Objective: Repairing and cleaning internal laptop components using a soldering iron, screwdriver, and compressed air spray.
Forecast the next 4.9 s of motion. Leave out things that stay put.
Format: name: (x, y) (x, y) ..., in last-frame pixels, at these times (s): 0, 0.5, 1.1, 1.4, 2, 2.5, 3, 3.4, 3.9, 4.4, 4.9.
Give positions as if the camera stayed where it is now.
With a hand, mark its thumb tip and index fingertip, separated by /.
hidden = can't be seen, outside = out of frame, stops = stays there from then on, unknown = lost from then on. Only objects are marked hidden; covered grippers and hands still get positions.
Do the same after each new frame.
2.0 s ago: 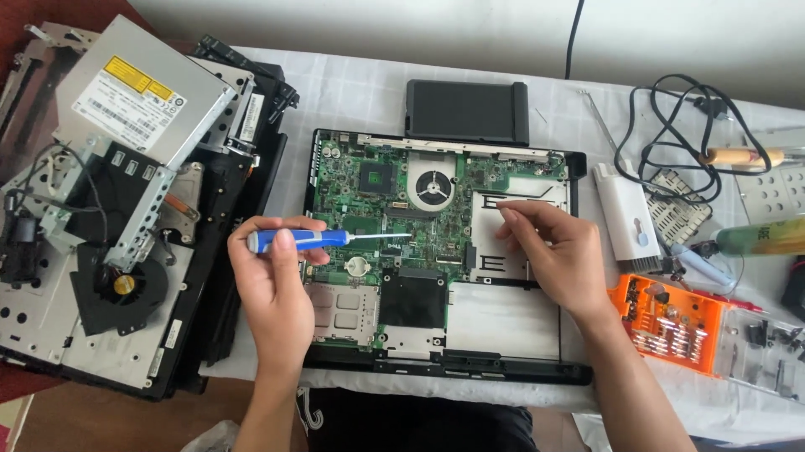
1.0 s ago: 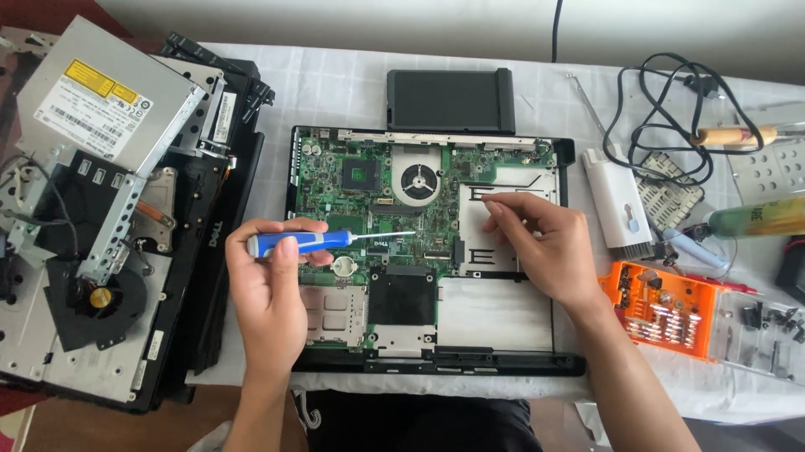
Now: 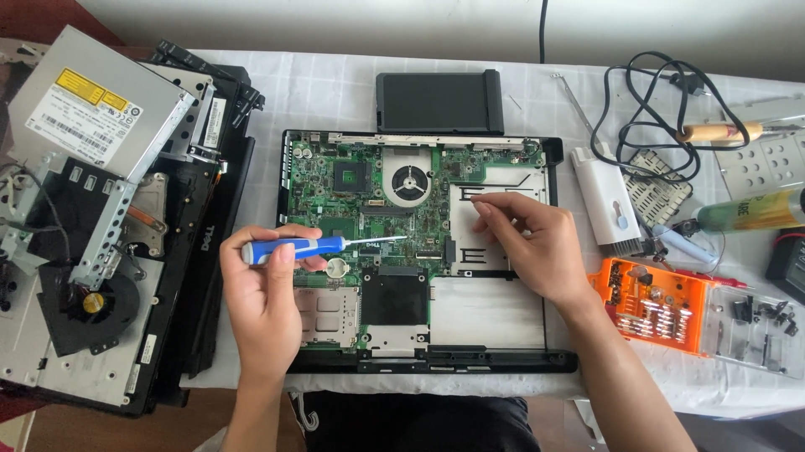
blue-handled screwdriver: (321, 246) (327, 251) (334, 255) (341, 271) (370, 269) (361, 261) (369, 268) (359, 245) (349, 239) (349, 239) (352, 246)
left hand: (281, 249)/(278, 240) (290, 251)/(285, 243) (307, 256)/(288, 255) (314, 262)/(276, 316) (350, 289)/(324, 288) (346, 276)/(321, 276) (355, 283)/(333, 278) (338, 255)/(313, 249) (320, 251)/(298, 245) (318, 252)/(297, 246) (326, 255)/(313, 244)

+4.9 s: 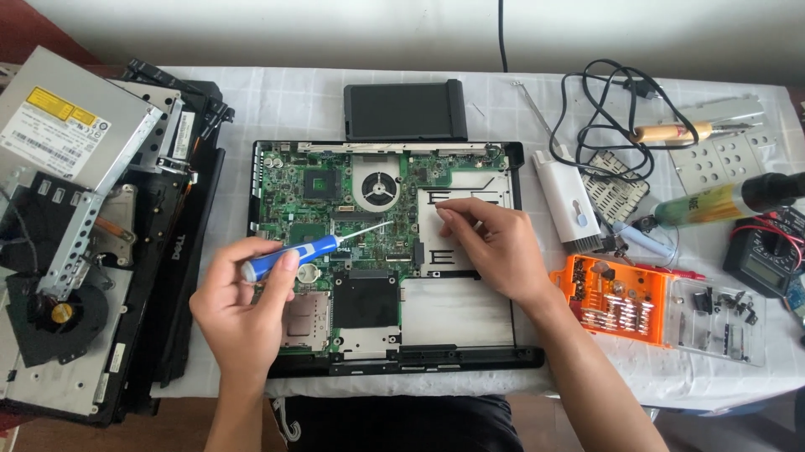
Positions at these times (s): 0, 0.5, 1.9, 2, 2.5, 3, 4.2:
blue-handled screwdriver: (316, 249) (321, 253) (338, 271) (340, 269) (325, 250) (287, 239) (287, 241)
left hand: (289, 257)/(278, 247) (300, 259)/(295, 250) (338, 292)/(333, 281) (340, 288)/(334, 277) (323, 256)/(312, 244) (261, 240)/(254, 239) (265, 245)/(252, 241)
right hand: (446, 215)/(437, 216) (448, 214)/(434, 208) (442, 215)/(433, 218) (442, 215)/(434, 218) (441, 216)/(434, 213) (448, 208)/(446, 195) (441, 213)/(442, 185)

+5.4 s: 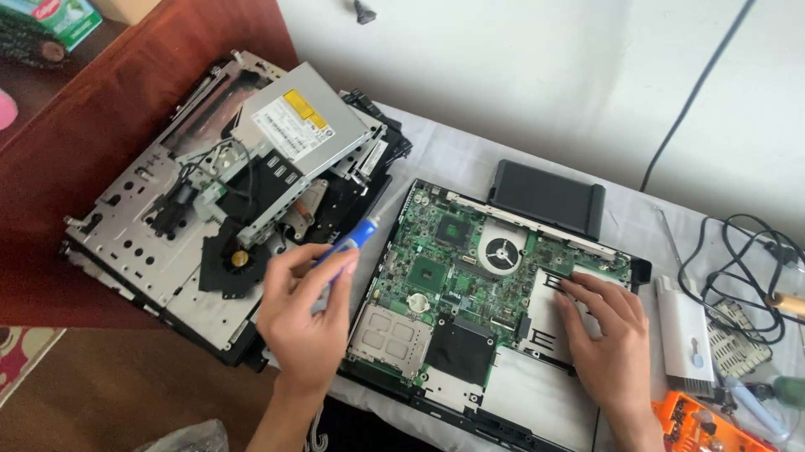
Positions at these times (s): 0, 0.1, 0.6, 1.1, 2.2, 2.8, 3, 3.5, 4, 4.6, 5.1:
blue-handled screwdriver: (355, 239) (341, 236) (308, 244) (307, 240) (297, 230) (297, 238) (300, 239) (311, 243) (308, 248) stops
left hand: (347, 261)/(350, 248) (336, 259)/(332, 245) (306, 261)/(301, 251) (302, 257)/(298, 246) (290, 246)/(283, 232) (293, 257)/(287, 245) (297, 260)/(288, 247) (305, 262)/(294, 248) (302, 269)/(295, 251) (315, 273)/(301, 251) (394, 278)/(391, 269)

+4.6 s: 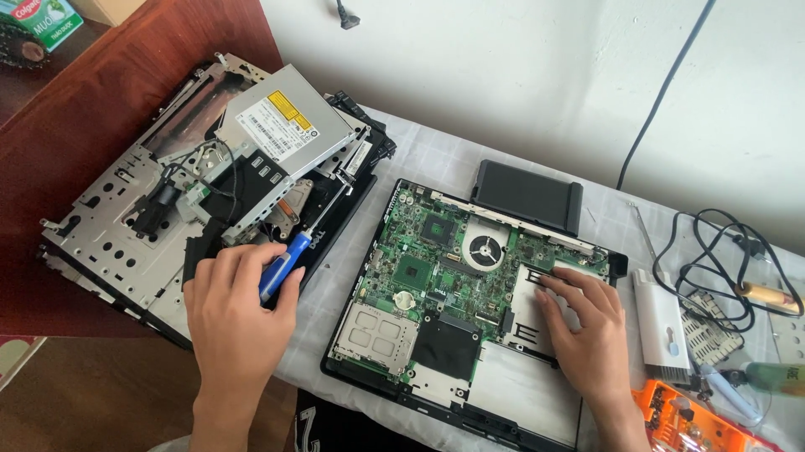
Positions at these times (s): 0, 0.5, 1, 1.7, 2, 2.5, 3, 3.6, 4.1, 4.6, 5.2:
white cleaning brush: (660, 326) (660, 326) (660, 326) (660, 326) (660, 326) (660, 326) (668, 322) (677, 326) (647, 318) stops
green spray bottle with black cap: (779, 379) (779, 379) (779, 379) (779, 379) (779, 379) (779, 379) (779, 379) (779, 379) (779, 379) outside (691, 371)
left hand: (298, 273)/(284, 251) (377, 275)/(374, 267) (371, 265)/(380, 239) (372, 261)/(372, 237) (390, 266)/(390, 242) (388, 270)/(386, 239) (376, 272)/(376, 247) (381, 275)/(382, 251) (374, 266)/(369, 246) (326, 256)/(330, 238) (383, 272)/(385, 252)
right hand: (541, 297)/(541, 280) (541, 295)/(541, 278) (545, 297)/(543, 287) (543, 302)/(540, 293) (584, 321)/(584, 301) (693, 342)/(702, 329) (686, 350)/(687, 320) (672, 353)/(695, 324) outside outside (729, 361)/(644, 324)

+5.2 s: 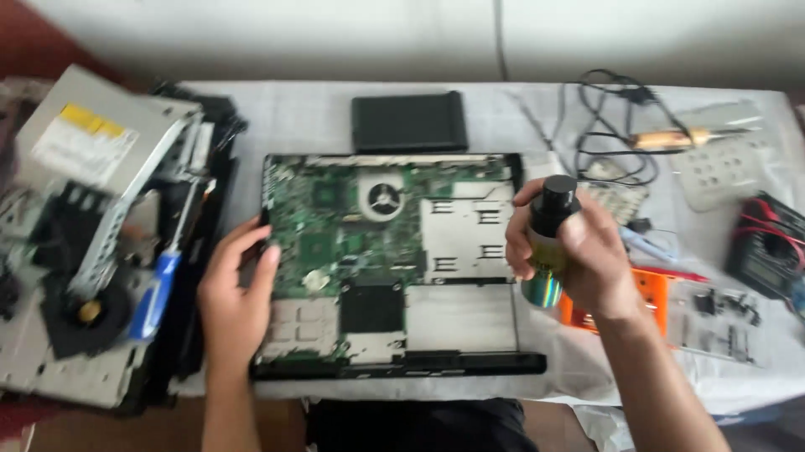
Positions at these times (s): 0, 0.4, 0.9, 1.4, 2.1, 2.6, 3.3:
green spray bottle with black cap: (548, 245) (465, 209) (479, 250) (490, 246) (458, 217) (449, 221) (410, 215)
left hand: (270, 252)/(267, 231) (267, 253)/(262, 234) (266, 252)/(264, 234) (266, 251)/(265, 233) (266, 253)/(262, 235) (266, 253)/(262, 235) (241, 256)/(244, 224)
right hand: (576, 223)/(516, 211) (420, 197)/(469, 240) (476, 167)/(459, 253) (514, 165)/(469, 254) (418, 207)/(463, 246) (419, 216)/(459, 243) (369, 210)/(422, 234)

